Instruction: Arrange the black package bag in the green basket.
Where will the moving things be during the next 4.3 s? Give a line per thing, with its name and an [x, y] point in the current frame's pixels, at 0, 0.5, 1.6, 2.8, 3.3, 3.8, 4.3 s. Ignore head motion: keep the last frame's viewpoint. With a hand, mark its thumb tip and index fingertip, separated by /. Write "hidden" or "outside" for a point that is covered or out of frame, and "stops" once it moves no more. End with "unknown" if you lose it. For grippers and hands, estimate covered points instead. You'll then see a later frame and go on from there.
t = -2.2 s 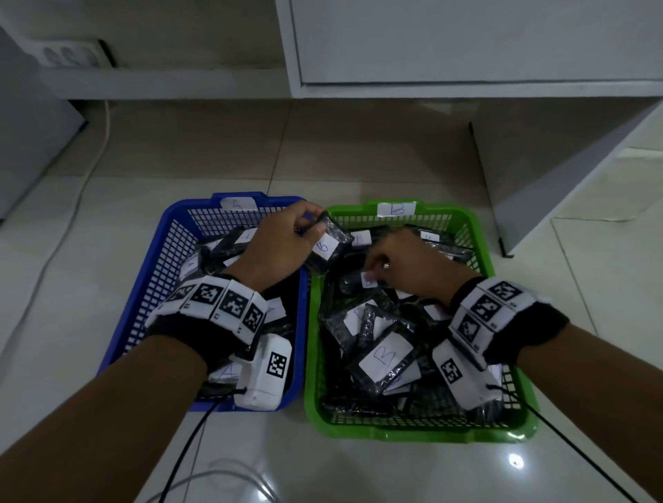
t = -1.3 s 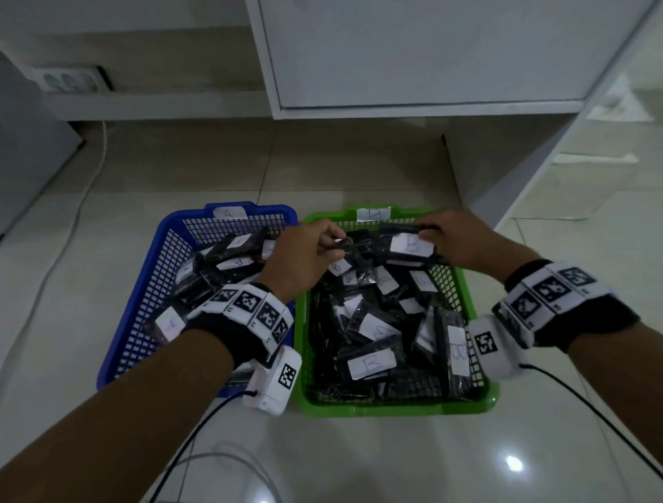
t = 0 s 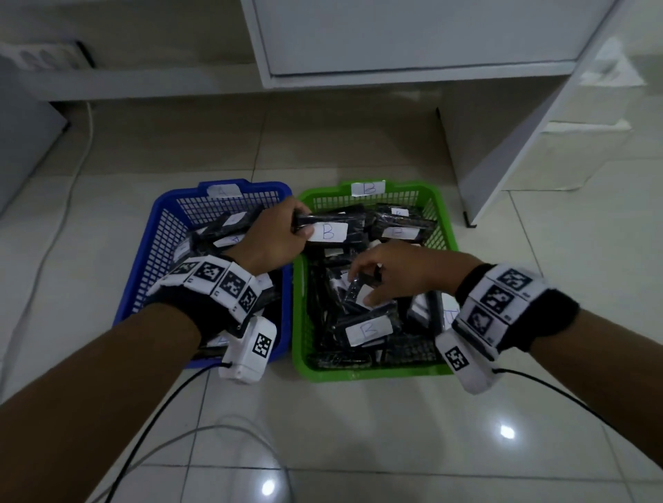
black package with B label: [365, 296] [394, 232] [412, 271] hidden hidden hidden hidden
long black package with B label: [446, 311] [446, 311] [446, 311] [424, 260] [417, 282] [390, 300] hidden
left hand: [312, 224]/[308, 213] [306, 225]/[312, 202] [363, 273]/[360, 244] [410, 317]/[419, 306] [394, 353]/[366, 330] [342, 348]/[341, 347] [327, 281]/[342, 287]
right hand: [363, 303]/[350, 282] [409, 232]/[415, 213] [409, 265]/[419, 261] [442, 254]/[446, 246] [433, 268]/[440, 262] [405, 294]/[410, 291] [369, 328]/[359, 309]

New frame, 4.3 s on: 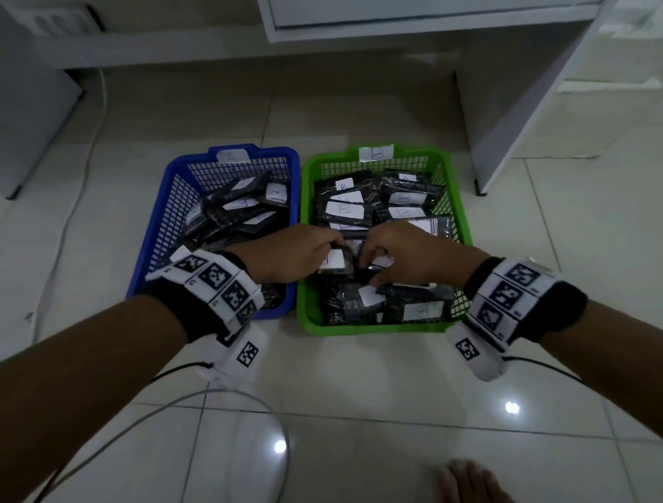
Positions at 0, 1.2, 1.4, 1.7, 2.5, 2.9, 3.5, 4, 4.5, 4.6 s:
small black package with B label: [334, 260] [311, 247] [309, 248] [314, 246] [320, 239] [308, 237] [291, 235] [301, 244] [356, 282] [356, 292]
left hand: [330, 241]/[346, 248] [321, 273]/[326, 239] [317, 274]/[322, 242] [322, 270]/[329, 239] [330, 265]/[329, 220] [318, 262]/[316, 218] [304, 258]/[297, 216] [315, 271]/[317, 226] [361, 310]/[359, 262] [364, 312]/[364, 270]
right hand: [371, 288]/[362, 270] [378, 323]/[358, 278] [375, 320]/[362, 283] [369, 284]/[365, 249] [370, 254]/[370, 247] [376, 293]/[326, 283] [368, 318]/[318, 298] [369, 276]/[339, 265] [406, 253]/[379, 245] [410, 250]/[382, 242]

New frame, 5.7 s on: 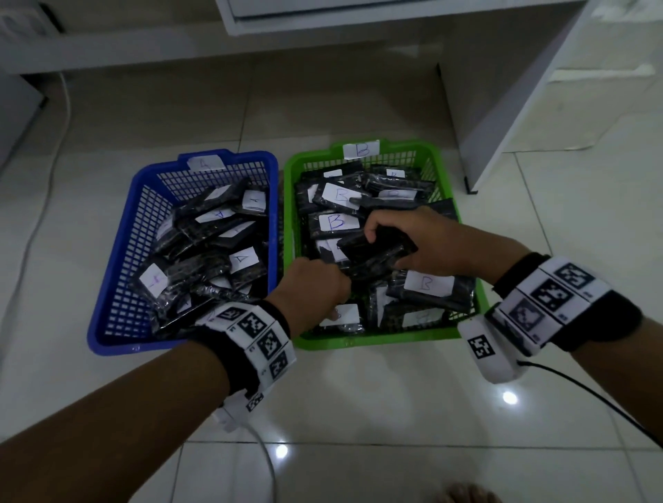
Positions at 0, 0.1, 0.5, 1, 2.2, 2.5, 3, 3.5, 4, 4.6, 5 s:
black package with B label: [431, 286] [431, 286] [431, 286] [431, 286] [431, 286] [431, 286] [405, 271] [358, 252] [354, 255] hidden hidden
glossy black package: [373, 247] [378, 247] [387, 231] [371, 243] [402, 222] [400, 217] [390, 216] stops
black package with B label: hidden hidden [381, 265] [361, 292] [342, 232] [352, 237] [371, 233] [330, 217] stops
black package with B label: [417, 317] [417, 317] [417, 317] [417, 317] [417, 317] [417, 317] [417, 317] [417, 317] [422, 293] [436, 294] [427, 293]
small black package with B label: hidden hidden hidden hidden hidden hidden hidden [384, 307] [384, 307] [391, 306] [384, 284]
left hand: [336, 311]/[335, 295] [338, 313]/[339, 294] [343, 315]/[340, 294] [355, 272]/[362, 270] [327, 227]/[331, 216] [336, 231]/[340, 217] [362, 228]/[381, 233] [345, 241]/[341, 241] [337, 243]/[340, 221] [392, 324]/[384, 289] [373, 271]/[369, 264]
right hand: [396, 266]/[371, 243] [399, 267]/[375, 241] [403, 265]/[388, 227] [391, 284]/[380, 223] [410, 231]/[418, 201] [400, 236]/[422, 217] [418, 287]/[421, 272] [421, 296]/[420, 279] [409, 282]/[431, 272] [425, 263]/[401, 256] [443, 269]/[428, 259]

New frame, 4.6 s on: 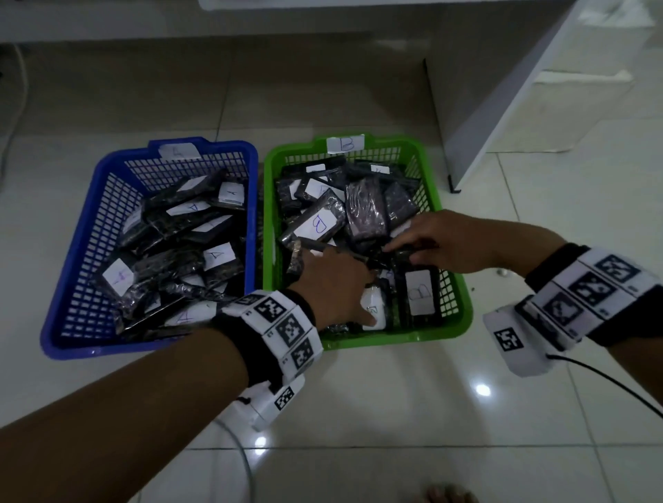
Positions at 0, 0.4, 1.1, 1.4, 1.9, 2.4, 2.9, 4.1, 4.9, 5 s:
green plastic basket: [362, 242] [362, 242] [362, 242] [362, 242] [362, 242] [363, 232] [364, 224] stops
black package with B label: [418, 294] [410, 293] [382, 318] [381, 314] [393, 290] stops
small black package with B label: [373, 306] [366, 284] [369, 255] [365, 250] [352, 239] [336, 269] [331, 289] stops
long black package with B label: hidden hidden [372, 199] [372, 199] [372, 199] [372, 199] [372, 199] [372, 199] [391, 133] [391, 144]
left hand: [374, 324]/[366, 287] [356, 269]/[351, 263] [357, 240]/[345, 238] [356, 238]/[346, 235] [339, 225]/[334, 220] [324, 254]/[326, 239] [325, 279]/[291, 276] [369, 207]/[346, 156] [352, 145]/[361, 130] [347, 148]/[364, 136]
right hand: [408, 262]/[384, 255] [426, 268]/[412, 259] [403, 315]/[411, 300] [398, 320]/[390, 294] [414, 307]/[403, 278] [431, 294]/[383, 273] [416, 252]/[398, 254] [413, 267]/[396, 237] [419, 253]/[411, 226] [420, 250]/[411, 222]

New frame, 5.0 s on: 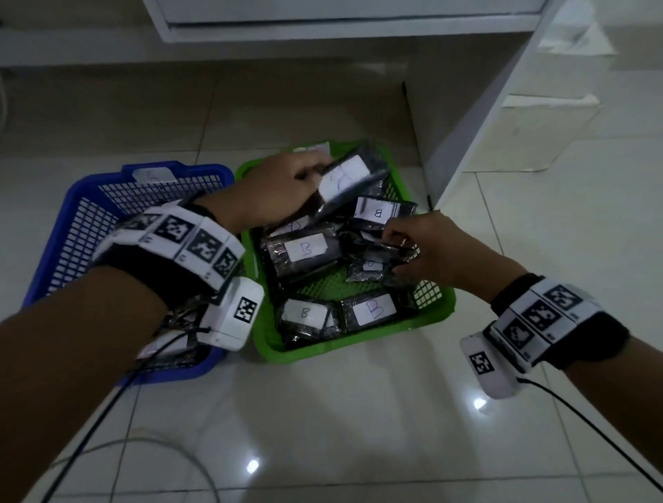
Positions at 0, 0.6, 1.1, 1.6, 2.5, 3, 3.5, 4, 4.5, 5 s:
long black package with B label: [345, 178] [365, 292] [380, 304] [365, 310] hidden hidden hidden hidden hidden hidden
black package with striped B label: [380, 212] [380, 212] [380, 212] [368, 214] [358, 303] [384, 301] [379, 303] [379, 303] [379, 303] hidden
small black package with white label: hidden hidden hidden [397, 295] [400, 273] [385, 243] [369, 227] [307, 270] [289, 275] hidden
small black package with B label: hidden hidden hidden hidden hidden hidden hidden hidden [375, 258] [360, 277]
left hand: [318, 174]/[336, 162] [346, 289]/[354, 279] [374, 311]/[369, 293] [350, 245]/[351, 248] [352, 291]/[360, 283] [382, 293]/[381, 288] [372, 245]/[362, 215] [307, 271]/[308, 247] [286, 274]/[302, 235] [347, 276]/[340, 261]
right hand: [397, 274]/[387, 246] [398, 254]/[390, 226] [393, 276]/[383, 241] [385, 217]/[389, 207] [401, 282]/[411, 262] [389, 248]/[405, 236] [379, 234]/[393, 220] [349, 198]/[343, 165] [394, 260]/[398, 252] [369, 311]/[382, 283]

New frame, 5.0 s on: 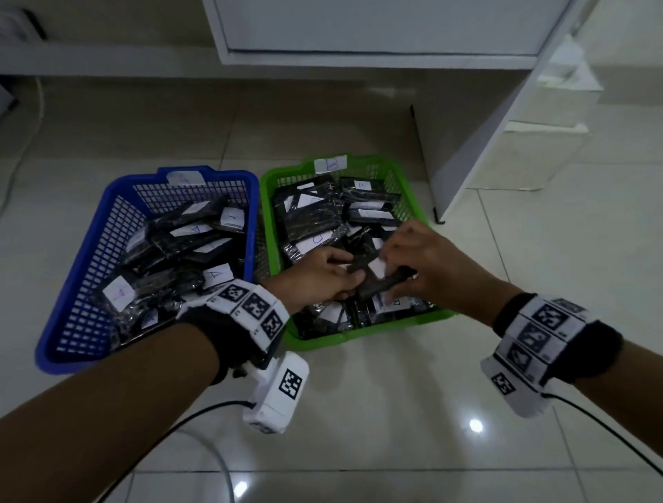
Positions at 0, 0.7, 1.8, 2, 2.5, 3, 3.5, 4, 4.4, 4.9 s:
small black package with B label: [377, 273] [347, 301] [314, 299] [314, 299] [314, 300] [315, 302] [315, 303] [311, 309] [316, 316] [319, 317]
left hand: [364, 273]/[356, 261] [324, 282]/[334, 275] [343, 258]/[348, 249] [335, 278]/[334, 265] [377, 292]/[374, 284] [346, 290]/[357, 281] [312, 330]/[325, 286] [308, 300]/[311, 289] [314, 311]/[316, 296] [321, 320]/[315, 297]
right hand: [384, 304]/[397, 279] [405, 294]/[398, 282] [395, 298]/[385, 286] [397, 300]/[389, 288] [408, 263]/[399, 251] [390, 298]/[382, 289] [356, 289]/[350, 281] [337, 331]/[323, 294] [339, 317]/[326, 295] [343, 296]/[334, 289]

